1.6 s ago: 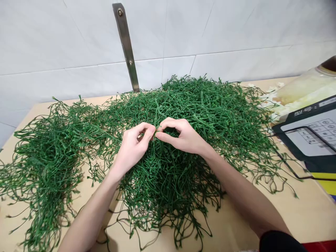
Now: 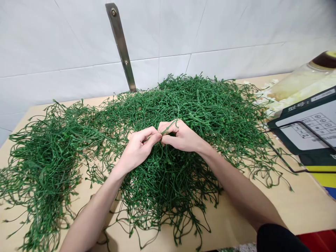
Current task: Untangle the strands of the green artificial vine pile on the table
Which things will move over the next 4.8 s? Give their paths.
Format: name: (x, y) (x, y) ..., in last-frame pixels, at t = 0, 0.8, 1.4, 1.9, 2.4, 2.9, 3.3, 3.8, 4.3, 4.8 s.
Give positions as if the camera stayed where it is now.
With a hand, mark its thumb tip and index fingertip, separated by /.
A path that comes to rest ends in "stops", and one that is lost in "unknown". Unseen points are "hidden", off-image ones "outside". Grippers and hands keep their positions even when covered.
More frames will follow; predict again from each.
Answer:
green artificial vine strand: (163, 134) (154, 130) (157, 131) (157, 132) (157, 135) (154, 133) (156, 131) (156, 130) (156, 134) (144, 127)
left hand: (160, 135)/(158, 145) (153, 126)/(146, 141) (157, 131)/(148, 146) (158, 131)/(152, 142) (160, 132)/(149, 142) (156, 127)/(149, 140) (159, 131)/(151, 142) (158, 128)/(152, 139) (159, 128)/(153, 139) (149, 121)/(143, 133)
right hand: (161, 139)/(168, 147) (153, 136)/(156, 139) (157, 134)/(164, 143) (161, 134)/(163, 143) (165, 135)/(160, 145) (156, 136)/(155, 140) (157, 135)/(162, 144) (157, 134)/(160, 141) (160, 134)/(159, 142) (165, 127)/(152, 124)

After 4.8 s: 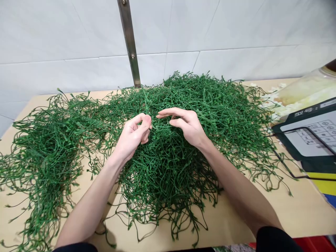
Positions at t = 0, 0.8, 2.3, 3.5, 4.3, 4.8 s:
green artificial vine strand: (149, 122) (156, 126) (156, 128) (159, 135) stops
left hand: (155, 117)/(148, 129) (166, 127)/(142, 135) (167, 132)/(154, 132) (169, 129)/(155, 134) (171, 129)/(161, 136) (164, 130)/(157, 141)
right hand: (170, 123)/(157, 120) (160, 128)/(160, 137) (158, 147)/(162, 136) (157, 139)/(160, 149) (164, 136)/(165, 146) (165, 138)/(163, 147)

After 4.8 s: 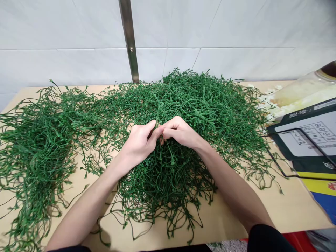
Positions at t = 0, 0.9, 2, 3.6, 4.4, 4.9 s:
green artificial vine strand: (160, 133) (161, 133) (152, 125) (92, 95) hidden hidden
left hand: (162, 128)/(155, 139) (167, 123)/(156, 135) (157, 116)/(145, 131) (104, 91)/(124, 89) (121, 128)/(120, 115) (53, 88)/(57, 85)
right hand: (163, 135)/(161, 145) (163, 135)/(165, 144) (156, 129)/(157, 137) (141, 147)/(140, 130) unknown

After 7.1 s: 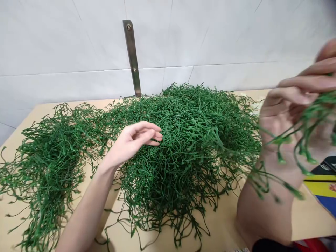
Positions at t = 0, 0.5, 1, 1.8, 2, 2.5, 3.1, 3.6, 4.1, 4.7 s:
bunch of green artificial vine sprigs: (310, 115) (162, 136) (159, 143) (153, 154) (157, 148) (162, 147) (166, 151) (166, 151) (160, 149) (160, 148)
left hand: (158, 133)/(164, 133) (158, 124)/(163, 127) (166, 136)/(157, 129) (141, 136)/(151, 130) (155, 128)/(154, 130) (160, 134)/(158, 140) (165, 137)/(162, 143) (165, 138)/(162, 144) (156, 123)/(157, 139) (153, 127)/(156, 136)
right hand: (262, 82)/(238, 77) (155, 139)/(162, 139) (171, 120)/(166, 123) (159, 150)/(168, 151) (159, 131)/(163, 138) (160, 138)/(166, 143) (167, 136)/(168, 144) (169, 140)/(167, 147) (165, 130)/(164, 134) (161, 131)/(160, 129)

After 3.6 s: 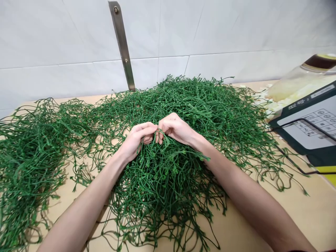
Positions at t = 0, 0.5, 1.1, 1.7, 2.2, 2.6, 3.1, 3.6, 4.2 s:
bunch of green artificial vine sprigs: (159, 143) (153, 142) (152, 140) (153, 139) (154, 138) (154, 139) (153, 138) (154, 138) (154, 141)
left hand: (158, 127)/(154, 135) (147, 111)/(149, 130) (144, 117)/(148, 127) (154, 121)/(152, 126) (156, 123)/(150, 127) (154, 122)/(148, 121) (148, 118)/(146, 121) (152, 117)/(150, 124) (155, 120)/(152, 126)
right hand: (162, 130)/(160, 137) (158, 118)/(156, 123) (152, 119)/(152, 119) (150, 121)/(155, 124) (153, 120)/(152, 118) (153, 120)/(153, 116) (153, 122)/(152, 118) (148, 123)/(152, 119) (147, 123)/(158, 125)

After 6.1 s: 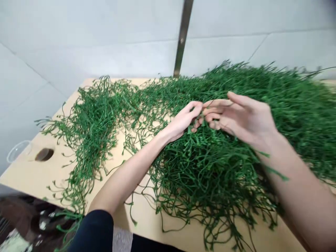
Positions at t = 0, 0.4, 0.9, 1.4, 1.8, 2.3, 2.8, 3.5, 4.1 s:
bunch of green artificial vine sprigs: (204, 128) (207, 130) (207, 128) (208, 131) (208, 130) (208, 132) (209, 129) (199, 120) (212, 120)
left hand: (207, 104)/(206, 111) (213, 110)/(205, 112) (216, 107)/(207, 111) (215, 111)/(207, 115) (218, 111)/(207, 117) (216, 114)/(210, 118) (216, 112)/(207, 117) (197, 97)/(208, 101) (220, 106)/(210, 99)
right hand: (226, 90)/(207, 107) (217, 106)/(210, 111) (211, 115)/(213, 129) (212, 113)/(210, 126) (213, 115)/(207, 122) (214, 114)/(217, 124) (216, 113)/(208, 120) (216, 107)/(211, 112) (223, 100)/(218, 113)

